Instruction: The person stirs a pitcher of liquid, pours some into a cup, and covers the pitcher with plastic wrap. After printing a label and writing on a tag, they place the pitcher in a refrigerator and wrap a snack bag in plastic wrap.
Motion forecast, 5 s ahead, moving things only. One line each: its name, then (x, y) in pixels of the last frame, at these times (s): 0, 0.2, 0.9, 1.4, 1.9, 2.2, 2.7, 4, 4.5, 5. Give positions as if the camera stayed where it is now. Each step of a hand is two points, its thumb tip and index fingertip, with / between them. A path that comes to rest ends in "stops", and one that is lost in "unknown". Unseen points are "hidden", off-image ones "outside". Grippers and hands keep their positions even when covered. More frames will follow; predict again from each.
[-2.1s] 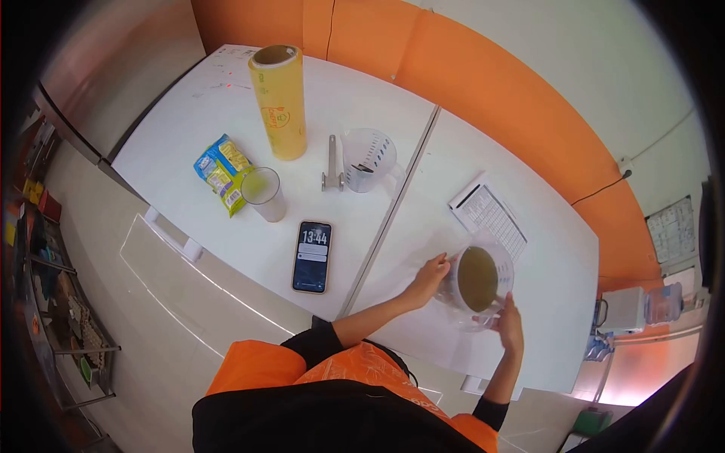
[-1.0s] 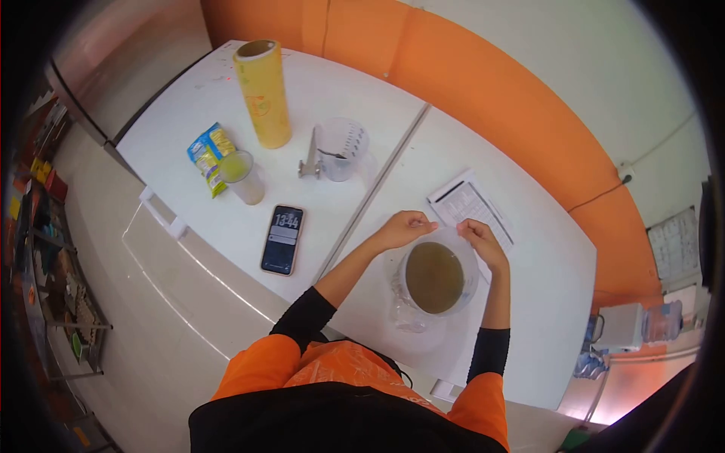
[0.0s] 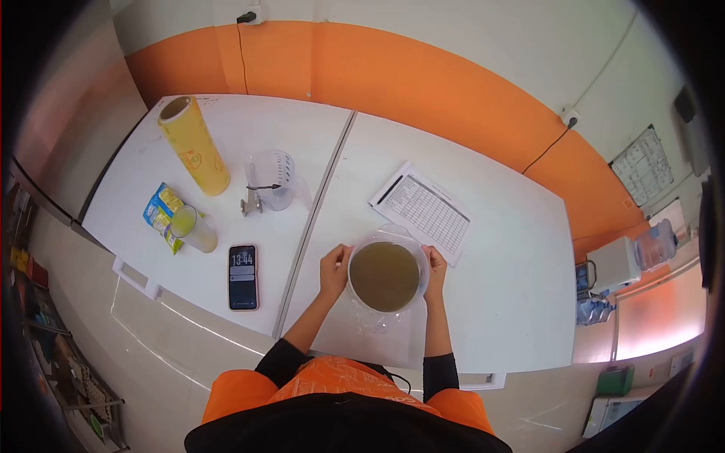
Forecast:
left hand: (351, 248)/(352, 256) (344, 273)/(347, 267) (355, 332)/(356, 335) (362, 310)/(363, 313) (355, 317)/(355, 302) (322, 344)/(317, 331) outside outside outside outside
right hand: (423, 247)/(416, 257) (422, 264)/(418, 262) (403, 326)/(402, 326) (398, 315)/(400, 318) (390, 325)/(396, 320) (404, 361)/(409, 354) outside outside outside unknown

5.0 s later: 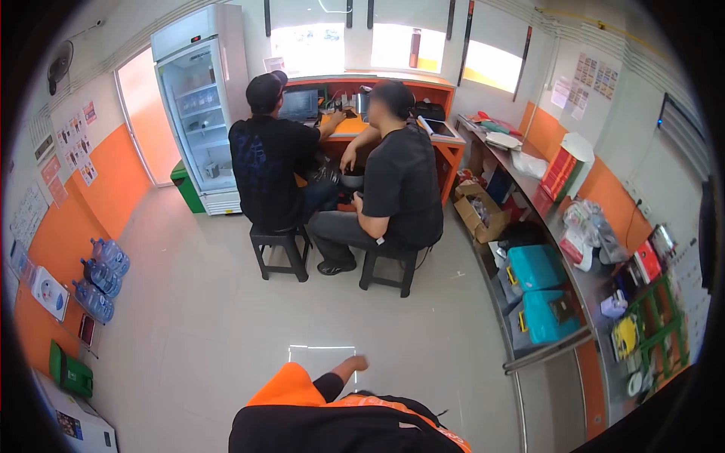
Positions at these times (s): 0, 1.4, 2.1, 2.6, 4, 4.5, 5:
left hand: (367, 366)/(362, 369) (466, 160)/(462, 164) (439, 118)/(437, 119) (434, 113)/(432, 111) (420, 113)/(419, 107) stops
right hand: (444, 450)/outside (477, 162)/(479, 166) (429, 117)/(428, 112) (428, 116)/(427, 113) (421, 108)/(420, 109) (426, 108)/(422, 109) (440, 115)/(439, 115)

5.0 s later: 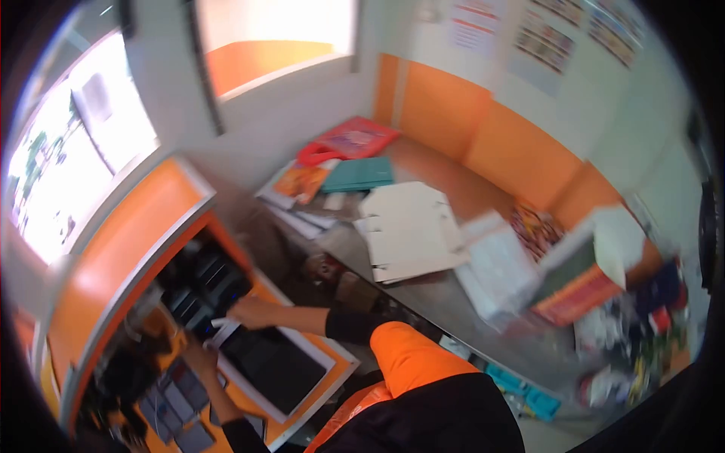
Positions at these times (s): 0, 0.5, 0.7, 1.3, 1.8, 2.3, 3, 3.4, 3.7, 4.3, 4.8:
small white paper label: (221, 323) (452, 356) (518, 375) (582, 437) (614, 426) (617, 405) (613, 401) (614, 396) (617, 396) (610, 398) (608, 400)
black pen: hidden hidden hidden hidden (642, 393) (642, 393) (637, 399) (656, 400) (624, 400) (618, 396) (619, 396)
left hand: (206, 347)/(186, 330) (457, 359)/(454, 344) (517, 378)/(512, 372) (583, 434)/(578, 438) (613, 426)/(614, 430) (617, 406)/(619, 400) (612, 403)/(613, 399) (612, 402)/(614, 396) (613, 404)/(615, 398) (609, 405)/(611, 396) (607, 404)/(609, 397)
right hand: (240, 323)/(236, 320) (458, 358)/(450, 350) (528, 380)/(523, 371) (585, 443)/(588, 441) (597, 447)/(595, 447) (641, 411)/(638, 411) (633, 407)/(634, 408) (649, 405)/(651, 403) (618, 401)/(620, 402) (611, 394)/(614, 396) (610, 395)/(613, 396)

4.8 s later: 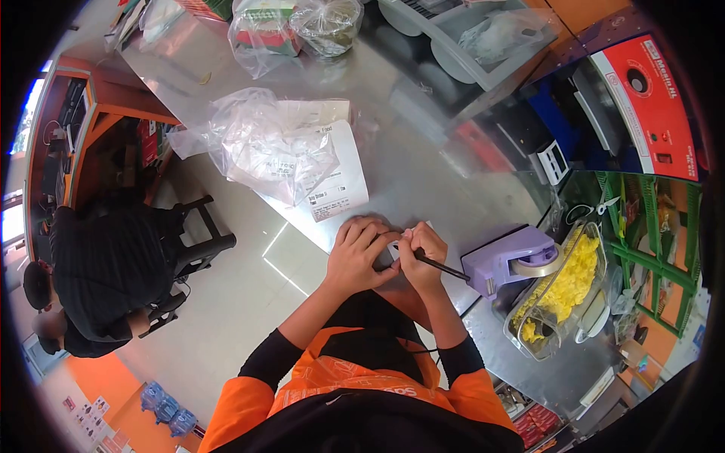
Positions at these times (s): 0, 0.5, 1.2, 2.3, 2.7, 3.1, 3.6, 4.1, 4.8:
small white paper label: (394, 248) (398, 245) (400, 244) (404, 243) (405, 243) (407, 243) (408, 243) stops
black pen: (436, 264) (437, 266) (437, 268) (443, 262) (444, 263) (446, 264) (450, 264) (451, 263) (458, 263)
right hand: (403, 233)/(416, 250) (409, 233)/(419, 251) (408, 236)/(420, 251) (417, 231)/(428, 246) (420, 230)/(431, 246) (422, 230)/(432, 247) (425, 230)/(435, 246) (429, 230)/(437, 245) (435, 225)/(441, 243)

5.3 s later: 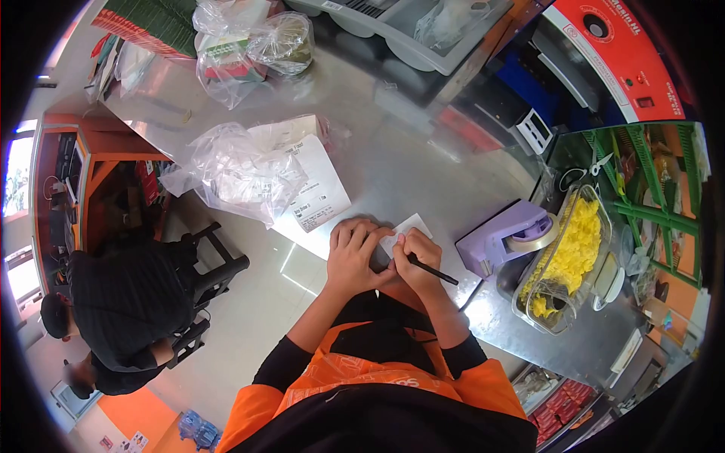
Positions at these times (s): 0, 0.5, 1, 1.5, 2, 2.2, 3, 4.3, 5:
black pen: (429, 268) (433, 269) (442, 270) (440, 260) (441, 263) (442, 265) (445, 262) (451, 265) (464, 256)
right hand: (398, 238)/(411, 254) (403, 236)/(414, 252) (412, 235)/(423, 253) (411, 234)/(423, 247) (413, 232)/(423, 247) (416, 231)/(425, 247) (420, 231)/(428, 248) (432, 224)/(436, 244) (435, 222)/(440, 241)

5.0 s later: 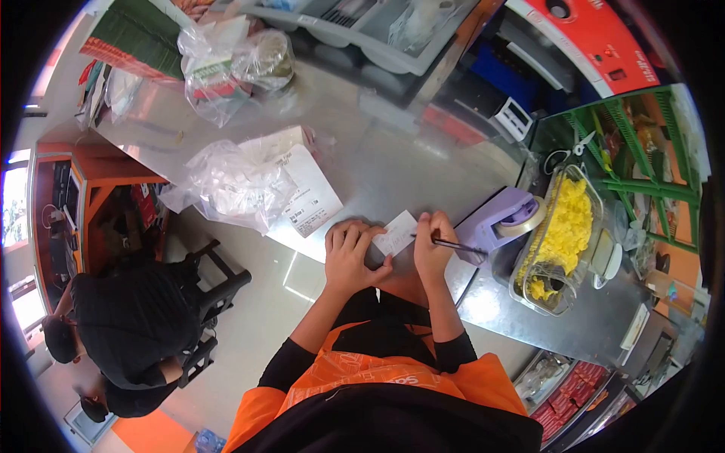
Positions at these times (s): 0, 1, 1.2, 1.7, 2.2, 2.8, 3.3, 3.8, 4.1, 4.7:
small white paper label: (395, 233) (425, 264) (411, 257) (411, 257) (411, 257) (411, 257) (410, 254) (408, 250) (405, 247) (466, 356)
black pen: (455, 246) (404, 165) stops
strip of clear tape: hidden (494, 246) (500, 244) (450, 270) (448, 261) (396, 254) (399, 242) (400, 238) (399, 236) (442, 327)
left hand: (387, 256)/(381, 231) (435, 271)/(449, 250) (466, 263)/(482, 245) (463, 259)/(460, 246) (460, 260)/(456, 256) (389, 237)/(388, 233) (392, 230)/(388, 221) (391, 233)/(389, 227) (392, 232)/(389, 225) (440, 318)/(442, 312)
right hand: (423, 217)/(430, 234) (496, 251)/(483, 249) (506, 253)/(491, 252) (436, 287)/(429, 288) (442, 266)/(437, 268) (402, 271)/(402, 273) (404, 246)/(410, 250) (402, 247)/(410, 251) (401, 243)/(412, 242) (447, 336)/(452, 336)

